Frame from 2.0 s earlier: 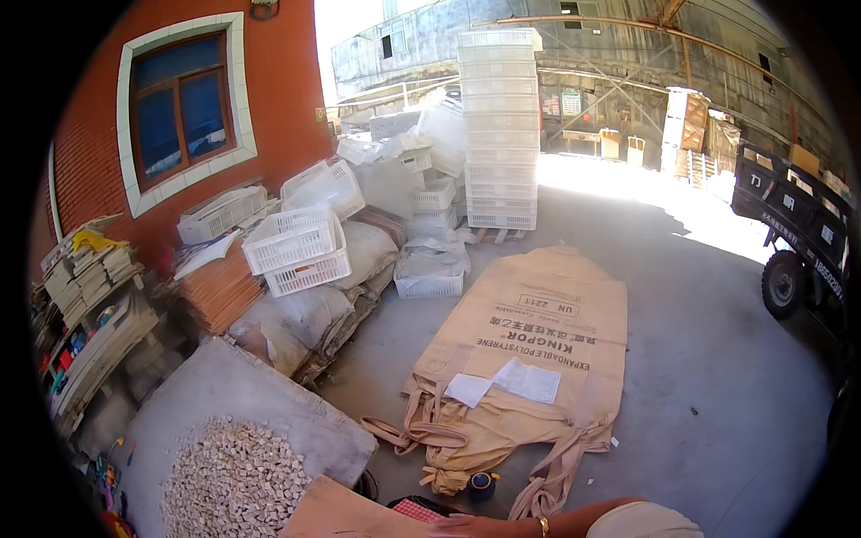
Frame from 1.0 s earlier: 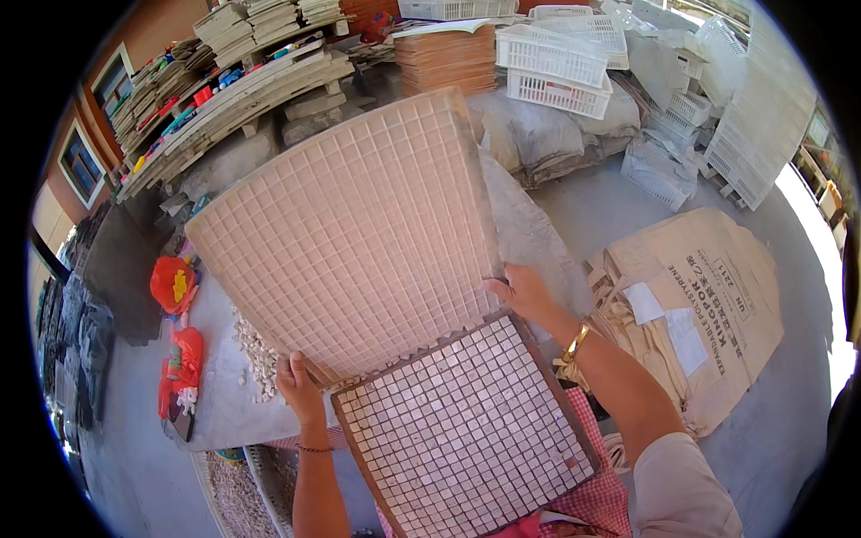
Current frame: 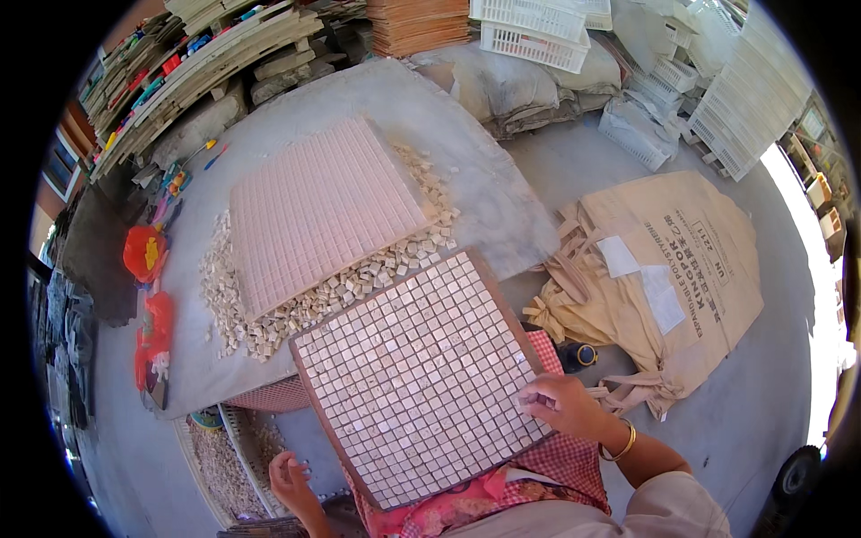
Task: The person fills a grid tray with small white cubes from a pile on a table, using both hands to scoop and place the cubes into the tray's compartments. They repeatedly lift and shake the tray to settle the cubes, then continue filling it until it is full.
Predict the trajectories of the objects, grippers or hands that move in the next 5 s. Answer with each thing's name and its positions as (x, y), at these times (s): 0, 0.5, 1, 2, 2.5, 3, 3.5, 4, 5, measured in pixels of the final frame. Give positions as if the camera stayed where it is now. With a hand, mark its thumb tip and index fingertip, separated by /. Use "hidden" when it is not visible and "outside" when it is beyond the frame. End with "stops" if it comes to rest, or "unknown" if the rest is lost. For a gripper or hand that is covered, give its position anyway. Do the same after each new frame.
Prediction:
left hand: (288, 457)/(289, 455) (307, 470)/(309, 466) (317, 473)/(319, 468) (323, 460)/(324, 455) (338, 442)/(334, 430) (405, 401)/(371, 361) (400, 401)/(366, 360) (397, 399)/(366, 359) (451, 425)/(404, 375)
right hand: (525, 411)/(522, 392) (542, 413)/(537, 400) (541, 411)/(539, 405) (495, 410)/(482, 363) (459, 414)/(445, 360) (437, 387)/(427, 332) (536, 404)/(526, 390) (540, 434)/(536, 420) (519, 442)/(518, 429)

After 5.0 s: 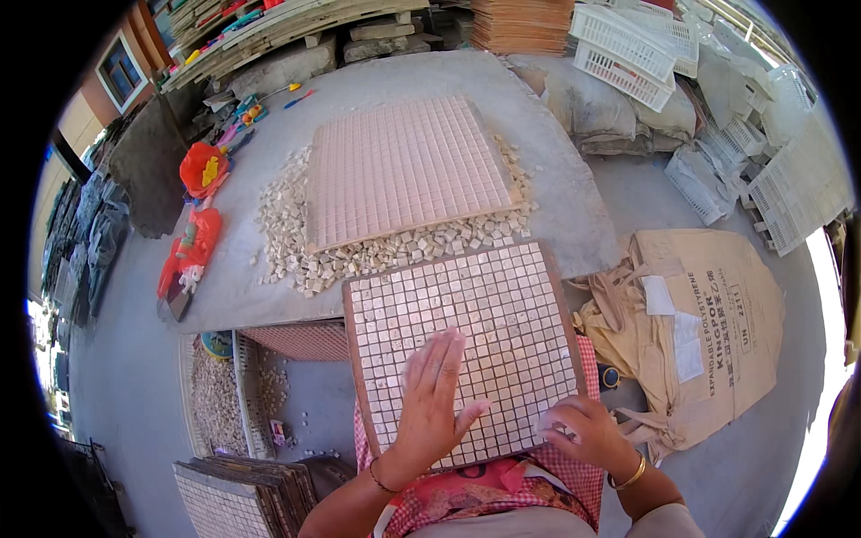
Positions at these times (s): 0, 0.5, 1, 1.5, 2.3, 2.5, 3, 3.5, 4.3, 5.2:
small white stone cube: (554, 425) (536, 391) (454, 253) (450, 251) hidden hidden hidden hidden hidden hidden
small white stone cube: hidden hidden hidden hidden hidden hidden (478, 273) (567, 403) (555, 431) (555, 432)
left hand: (490, 400)/(460, 338) (222, 378)/(227, 373) (228, 406)/(233, 391) (289, 441)/(299, 435) (313, 442)/(322, 435) (315, 441)/(326, 436) (315, 447)/(325, 442) (331, 437)/(342, 429) (342, 436)/(347, 429) (342, 436)/(350, 431)
right hand: (542, 435)/(546, 421) (520, 403)/(519, 385) (453, 252)/(451, 243) (453, 253)/(452, 244) (428, 247)/(420, 236) (423, 244)/(419, 235) (482, 272)/(480, 266) (572, 405)/(568, 398) (568, 430)/(563, 425) (557, 425)/(558, 420)

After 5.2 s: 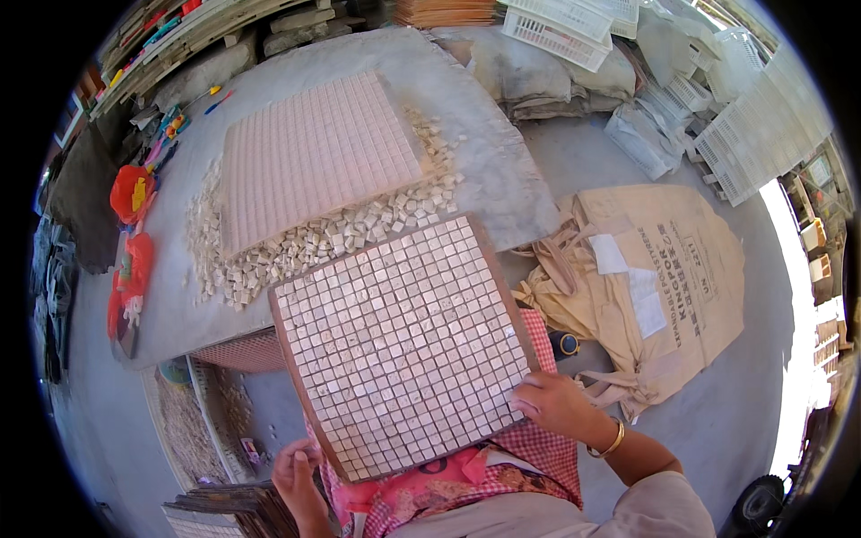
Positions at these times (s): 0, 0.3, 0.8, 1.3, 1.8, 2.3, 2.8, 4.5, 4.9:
wooden board with white mosaic tiles: (404, 346) (404, 346) (404, 346) (404, 346) (404, 346) (404, 346) (408, 350) (411, 339) (252, 451)
left hand: (298, 449)/(307, 443) (296, 449)/(305, 444) (294, 450)/(303, 444) (293, 445)/(303, 441) (308, 424)/(300, 406) (366, 348)/(328, 308) (319, 319)/(302, 292) (321, 393)/(317, 376) (244, 524)/(232, 507)
right hand: (517, 406)/(518, 400) (519, 399)/(523, 394) (515, 396)/(521, 390) (506, 402)/(505, 358) (477, 430)/(475, 361) (520, 350)/(544, 288) (525, 341)/(537, 302) (561, 312)/(558, 315) (382, 358)/(361, 355)

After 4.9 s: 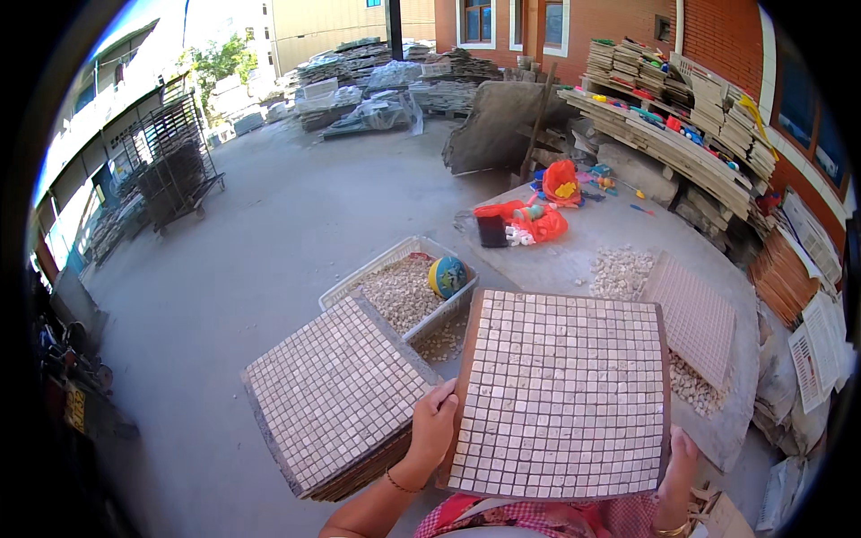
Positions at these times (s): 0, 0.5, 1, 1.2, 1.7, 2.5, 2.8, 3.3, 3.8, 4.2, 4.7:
pink grid tray: (690, 316) (690, 316) (690, 316) (690, 316) (690, 316) (690, 316) (690, 316) (683, 318) (646, 423) (600, 461) (601, 447)
wooden board with white mosaic tiles: (562, 394) (331, 390) (338, 388) (341, 384) (346, 378) (346, 378) (346, 378) (346, 378) (346, 378) (346, 378) hidden
left hand: (453, 400)/(459, 384) (249, 446)/(255, 436) (253, 444)/(253, 438) (251, 442)/(253, 436) (226, 423)/(227, 423) (370, 375)/(368, 358) (561, 440)/(561, 433) (595, 432)/(593, 427) (584, 411)/(589, 421) (539, 443)/(539, 447) (557, 386)/(550, 380)
right hand: (674, 432)/(660, 424) (400, 367)/(408, 375) (386, 361)/(399, 372) (393, 355)/(398, 364) (507, 398)/(498, 395) (666, 432)/(653, 425) (676, 409)/(667, 403) (706, 365)/(699, 363) (683, 499)/(682, 488) outside (667, 513)/(656, 517)

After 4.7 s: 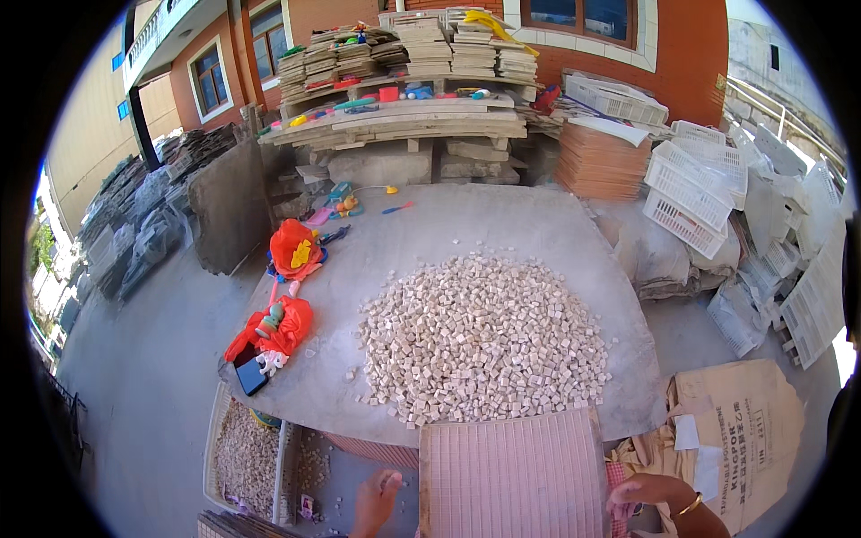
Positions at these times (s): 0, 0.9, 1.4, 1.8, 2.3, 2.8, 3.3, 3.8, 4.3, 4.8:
handful of white stone cubes: hidden hidden (453, 296) (464, 298) (481, 317) (504, 372) (518, 459) hidden hidden hidden
left hand: (404, 485)/(397, 478) (400, 295)/(400, 301) (416, 284)/(413, 290) (442, 288)/(438, 279) (465, 304)/(466, 295) (487, 356)/(489, 345) (517, 455)/(514, 433) (433, 406)/(413, 378) (438, 331)/(419, 318) (424, 287)/(415, 277)
right hand: (620, 501)/(611, 508) (521, 269)/(524, 272) (487, 271)/(491, 267) (481, 272)/(477, 273) (490, 286)/(479, 290) (500, 338)/(497, 337) (523, 440)/(521, 430) (552, 358)/(557, 336) (508, 301)/(517, 297) (515, 261)/(517, 256)

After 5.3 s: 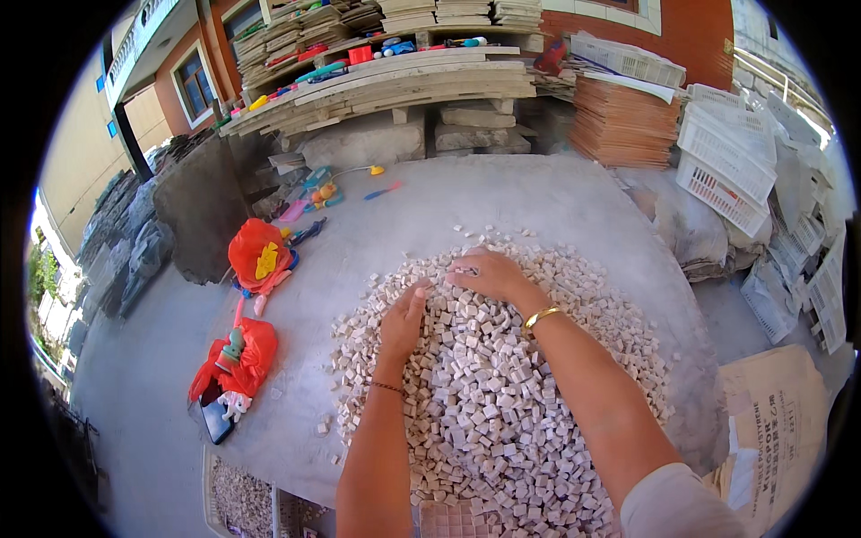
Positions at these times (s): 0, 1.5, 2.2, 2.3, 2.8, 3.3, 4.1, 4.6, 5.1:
handful of white stone cubes: (457, 316) (545, 507) outside outside outside (592, 525) outside outside outside
left hand: (422, 290)/(426, 284) (523, 488)/(523, 480) outside outside outside (626, 468)/(627, 443) outside outside/(460, 494) (501, 537)/(496, 501)
right hand: (451, 281)/(458, 270) (557, 488)/(547, 465) outside outside outside (624, 483)/(634, 460) outside outside/(493, 527) outside/(494, 518)

